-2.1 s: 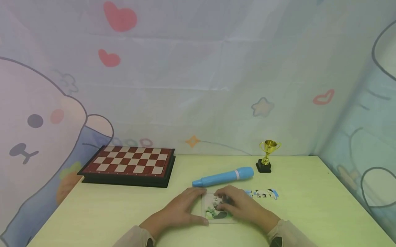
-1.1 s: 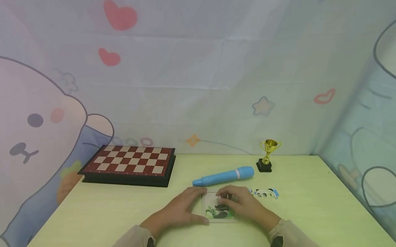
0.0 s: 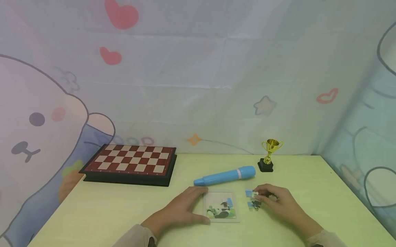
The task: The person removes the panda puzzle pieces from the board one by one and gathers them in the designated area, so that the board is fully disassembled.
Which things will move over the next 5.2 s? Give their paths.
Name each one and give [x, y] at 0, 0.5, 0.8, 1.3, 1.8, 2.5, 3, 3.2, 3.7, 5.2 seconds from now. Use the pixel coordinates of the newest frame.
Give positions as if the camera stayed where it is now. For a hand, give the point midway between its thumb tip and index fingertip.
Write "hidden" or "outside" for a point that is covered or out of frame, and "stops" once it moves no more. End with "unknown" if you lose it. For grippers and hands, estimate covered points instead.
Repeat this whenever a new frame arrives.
black and white panda torso puzzle piece: [255, 197] [270, 202] [270, 205] [269, 205] [268, 205] [269, 205] hidden hidden hidden hidden
right hand: [251, 190] [263, 194] [262, 194] [262, 193] [262, 194] [261, 195] [233, 195] [221, 195] [222, 195] [222, 200]

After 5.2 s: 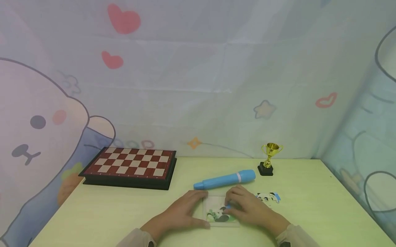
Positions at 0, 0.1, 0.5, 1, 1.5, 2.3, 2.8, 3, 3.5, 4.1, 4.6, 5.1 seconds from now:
blue-edged panda puzzle piece: [227, 207] [227, 207] [227, 207] [227, 207] [227, 206] [231, 204] [257, 202] [273, 205] [286, 209] [283, 209] stops
right hand: [222, 203] [222, 203] [222, 204] [223, 203] [222, 202] [228, 198] [253, 198] [265, 199] [279, 202] [275, 203] stops

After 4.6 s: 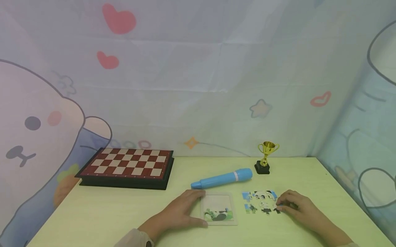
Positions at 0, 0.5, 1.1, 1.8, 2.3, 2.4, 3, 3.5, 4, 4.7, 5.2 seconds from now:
right hand: [272, 201] [271, 202] [271, 201] [272, 199] [252, 197] [241, 200] [206, 208] stops

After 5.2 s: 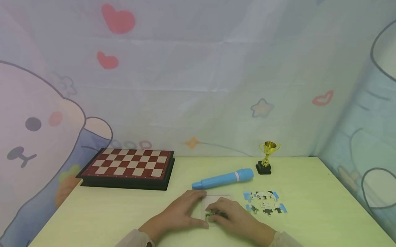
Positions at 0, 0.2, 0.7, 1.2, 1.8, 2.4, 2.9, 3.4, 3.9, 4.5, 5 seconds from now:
green bamboo corner puzzle piece: [209, 215] [209, 215] [210, 216] [213, 213] [236, 211] [256, 220] [256, 223] stops
right hand: [206, 209] [206, 209] [208, 210] [210, 207] [233, 203] [251, 210] [249, 212] stops

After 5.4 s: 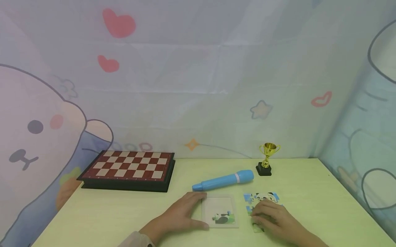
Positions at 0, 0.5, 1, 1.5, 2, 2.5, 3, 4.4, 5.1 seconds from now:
panda leg and grass puzzle piece: [220, 219] [220, 219] [219, 218] [219, 218] [219, 217] [219, 217] [217, 215] [223, 212] [253, 213]
right hand: [248, 213] [218, 211] [212, 213] [213, 212] [213, 212] [212, 212] [211, 211] [218, 207] [247, 207]

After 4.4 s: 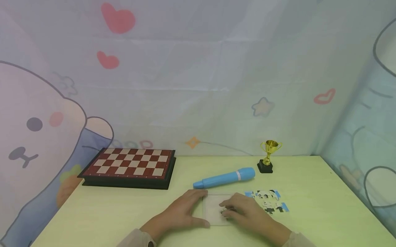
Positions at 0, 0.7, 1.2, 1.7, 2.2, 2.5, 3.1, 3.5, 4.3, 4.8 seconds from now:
panda leg and grass puzzle piece: [224, 210] [254, 211] [264, 220] [271, 224] [272, 225] [272, 225] [272, 225] [273, 225] [273, 225] hidden
right hand: [219, 205] [248, 205] [257, 211] [262, 216] [262, 216] [262, 216] [262, 216] [263, 217] [263, 211] [245, 204]

